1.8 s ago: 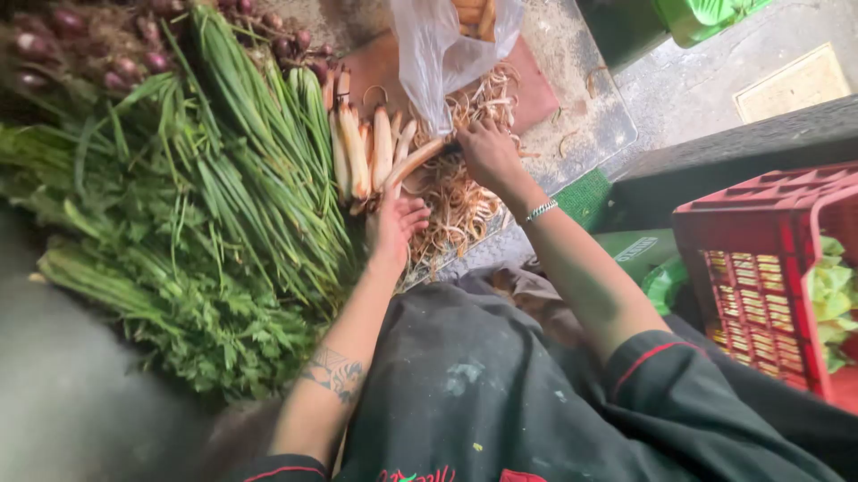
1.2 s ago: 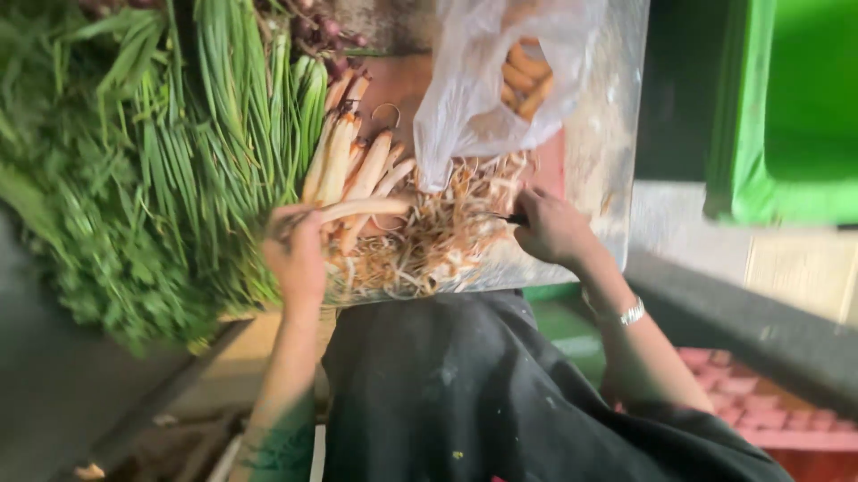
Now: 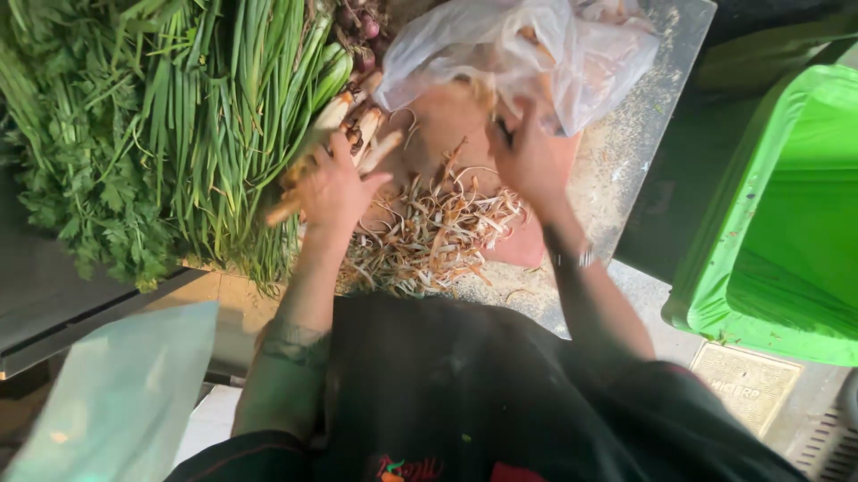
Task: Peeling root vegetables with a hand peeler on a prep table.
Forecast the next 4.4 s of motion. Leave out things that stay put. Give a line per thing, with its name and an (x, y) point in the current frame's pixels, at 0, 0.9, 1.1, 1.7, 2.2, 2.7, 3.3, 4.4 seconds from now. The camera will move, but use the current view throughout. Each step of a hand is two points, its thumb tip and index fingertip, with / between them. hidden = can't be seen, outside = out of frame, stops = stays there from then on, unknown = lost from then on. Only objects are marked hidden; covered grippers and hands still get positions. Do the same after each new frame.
black-handled metal peeler: (503, 129) hidden hidden hidden hidden (428, 274) (448, 279) hidden
translucent plastic bag of roots: (530, 56) hidden hidden hidden hidden (495, 168) stops
long tan root with dark tip: (300, 195) hidden hidden hidden hidden (403, 284) (412, 246) (397, 315)
left hand: (382, 172)/(337, 141) (420, 286)/(426, 271) (387, 295)/(394, 278) (326, 308)/(329, 289) (402, 313)/(394, 287) (420, 290)/(402, 292) (407, 267)/(394, 272) (411, 249)/(414, 271)
right hand: (489, 125)/(510, 96) (456, 276)/(445, 255) (427, 280)/(419, 260) (446, 295)/(445, 281) (447, 281)/(450, 272) (437, 273)/(444, 253) (446, 277)/(449, 271) (449, 234)/(444, 231)

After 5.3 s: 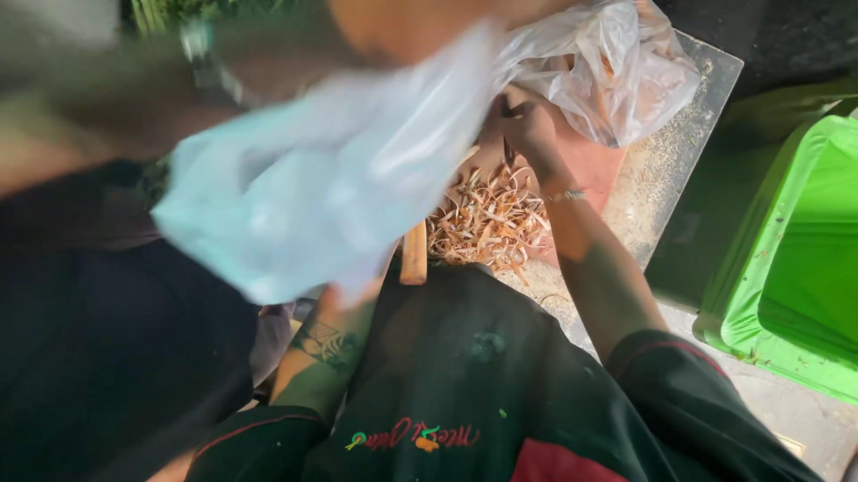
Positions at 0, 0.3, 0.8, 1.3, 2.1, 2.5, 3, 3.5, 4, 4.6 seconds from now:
black-handled metal peeler: (505, 110) (551, 178) (539, 249) (507, 221) (498, 188) (476, 205) (452, 280) (516, 147) (454, 284) (496, 195)
long tan root with dark tip: (416, 238) (441, 210) (452, 223) (445, 232) (458, 240) (452, 239) (450, 207) (473, 213) (460, 170) (509, 153)
left hand: (405, 132)/(424, 147) (446, 130)/(460, 158) (470, 150)/(477, 182) (459, 156)/(475, 182) (478, 167)/(494, 181) (465, 168)/(486, 180) (451, 137)/(471, 152) (499, 119)/(520, 130) (455, 72)/(473, 99) (507, 95)/(521, 141)
right hand: (505, 118)/(518, 114) (532, 188)/(535, 179) (528, 247)/(526, 224) (520, 247)/(521, 220) (517, 192)/(516, 204) (493, 210)/(495, 223) (467, 281)/(467, 284) (529, 159)/(529, 178) (473, 277)/(483, 285) (516, 207)/(497, 214)

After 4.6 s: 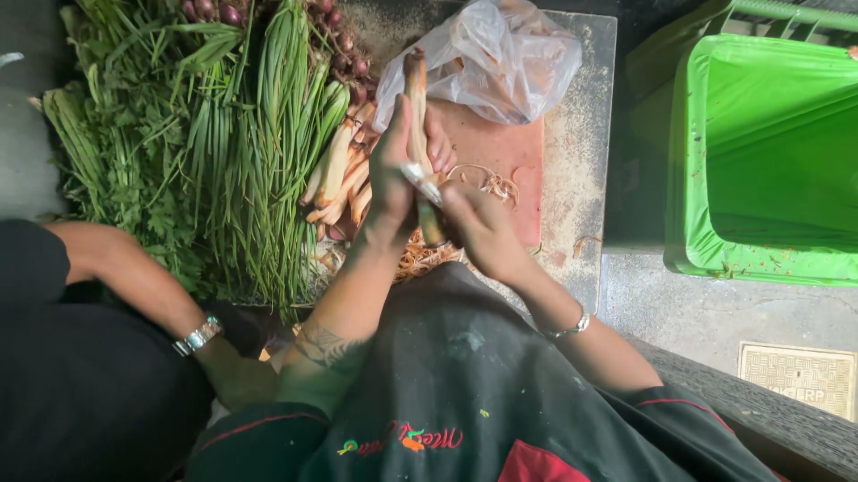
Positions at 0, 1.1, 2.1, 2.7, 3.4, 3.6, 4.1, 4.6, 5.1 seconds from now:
black-handled metal peeler: (429, 189) (446, 237) (487, 233) (516, 217) (526, 204) (517, 198) (566, 136) (640, 40) hidden
translucent plastic bag of roots: (488, 62) (488, 62) (488, 62) (507, 50) (522, 71) (524, 70) (535, 42) outside (526, 13)
long tan root with dark tip: (420, 147) (416, 134) (390, 170) stops
left hand: (396, 100)/(428, 134) (402, 80)/(420, 94) (397, 180)/(378, 151) (467, 78)/(469, 77) (469, 102)/(470, 99) (483, 94)/(480, 88) (448, 64)/(446, 55) outside/(455, 2) (469, 29)/outside
right hand: (450, 191)/(439, 206) (465, 230)/(475, 245) (490, 234)/(493, 242) (509, 223)/(519, 227) (520, 211)/(525, 218) (511, 208)/(518, 209) (522, 62)/(524, 47) (634, 31)/(652, 23) (474, 57)/(482, 40)

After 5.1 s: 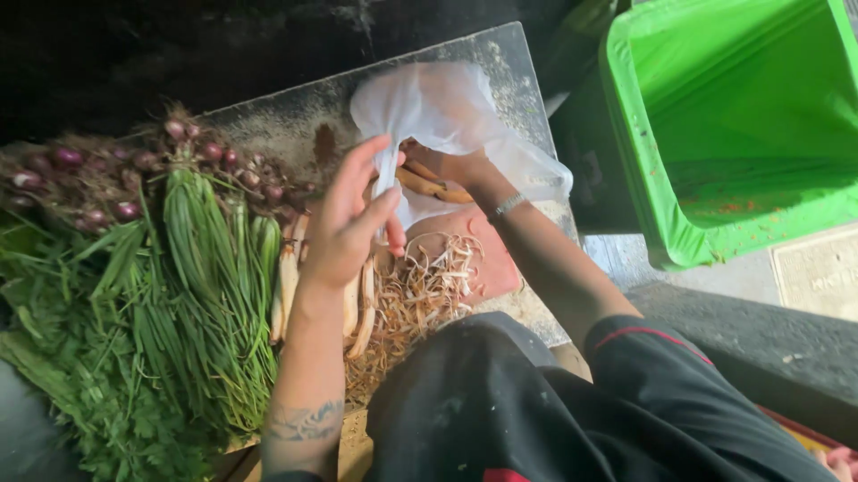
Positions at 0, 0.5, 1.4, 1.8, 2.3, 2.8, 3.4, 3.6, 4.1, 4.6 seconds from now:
black-handled metal peeler: hidden hidden (593, 306) (497, 308) (455, 283) (472, 321) (459, 393) (445, 391) (466, 330) (448, 355)
translucent plastic bag of roots: (442, 127) (421, 141) (440, 146) (417, 131) (406, 139) stops
long thick tan root: hidden hidden (584, 210) (502, 243) (337, 310) (369, 335) (426, 380) (435, 382) (462, 373) (440, 373)
slender curved tan root: hidden hidden (625, 274) (503, 276) (416, 250) (449, 280) stops
orange-brown unpeeled root: hidden hidden (643, 223) (519, 255) (442, 202) stops
left hand: (393, 194)/(385, 138) (423, 208)/(366, 158) (455, 180)/(453, 139) (374, 156)/(394, 127) (406, 273)/(384, 251) (390, 283)/(380, 272) (410, 356)/(419, 348) (412, 342)/(435, 350) (448, 321)/(464, 322) (413, 293)/(443, 311)
right hand: (407, 150)/(407, 129) (422, 165)/(419, 157) (614, 249)/(590, 229) (503, 254)/(501, 258) (442, 271)/(438, 265) (474, 321)/(471, 323) (442, 408)/(440, 387) (462, 398)/(458, 406) (489, 345)/(498, 340) (475, 358)/(473, 352)

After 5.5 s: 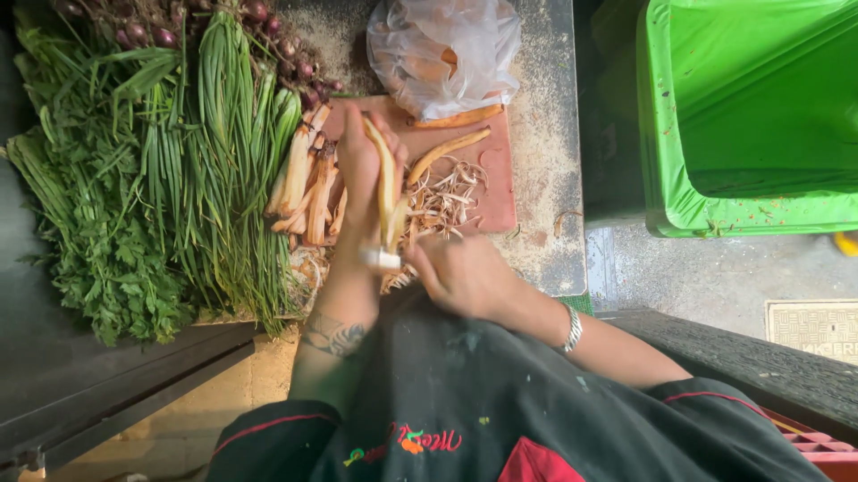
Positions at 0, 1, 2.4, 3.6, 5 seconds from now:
black-handled metal peeler: (393, 261) (399, 268) (453, 195) (461, 198) (442, 124)
long thick tan root: (386, 181) (369, 148) (401, 143) (447, 188) (440, 185)
left hand: (346, 106)/(376, 127) (320, 67)/(351, 87) (351, 29)/(400, 65) (452, 108)/(469, 146) (435, 118)/(453, 124)
right hand: (411, 258)/(426, 269) (419, 260)/(434, 269) (444, 217)/(436, 203) (474, 203)/(469, 217) (471, 136)/(472, 155)

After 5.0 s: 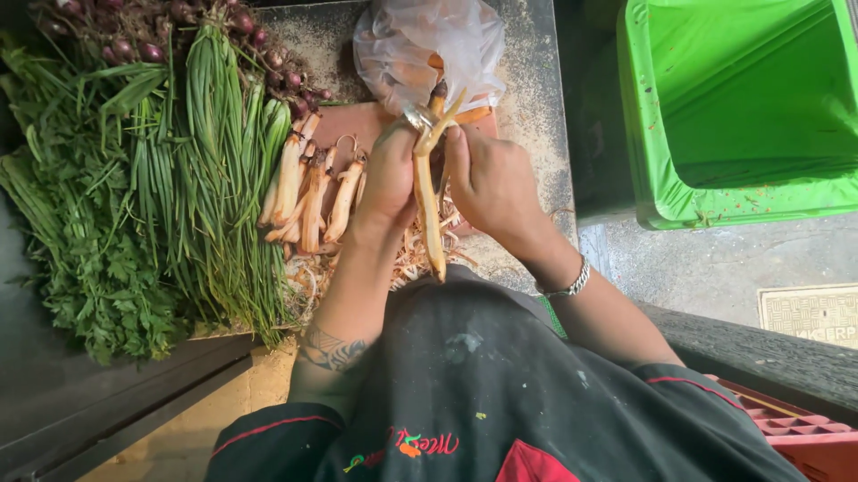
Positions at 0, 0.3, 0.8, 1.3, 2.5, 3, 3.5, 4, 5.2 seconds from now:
black-handled metal peeler: (424, 123) (414, 253) (436, 199) (409, 123) (425, 157) (409, 320) (410, 268) (410, 218) (426, 220)
long thick tan root: (426, 185) (401, 165) (400, 146) (406, 182) (406, 182) (368, 153) (382, 176) (407, 187) (433, 225)
left hand: (417, 118)/(436, 123) (388, 97)/(410, 130) (373, 78)/(402, 104) (377, 69)/(406, 102) (356, 67)/(391, 112) (301, 39)/(341, 85) (336, 46)/(368, 89) (379, 54)/(403, 111) (421, 99)/(443, 137)
right hand: (453, 134)/(456, 152) (438, 248)/(454, 259) (421, 224)/(417, 219) (441, 130)/(444, 144) (457, 171)/(432, 161) (440, 293)/(427, 286) (439, 260)/(427, 255) (430, 224)/(426, 246) (458, 216)/(470, 234)

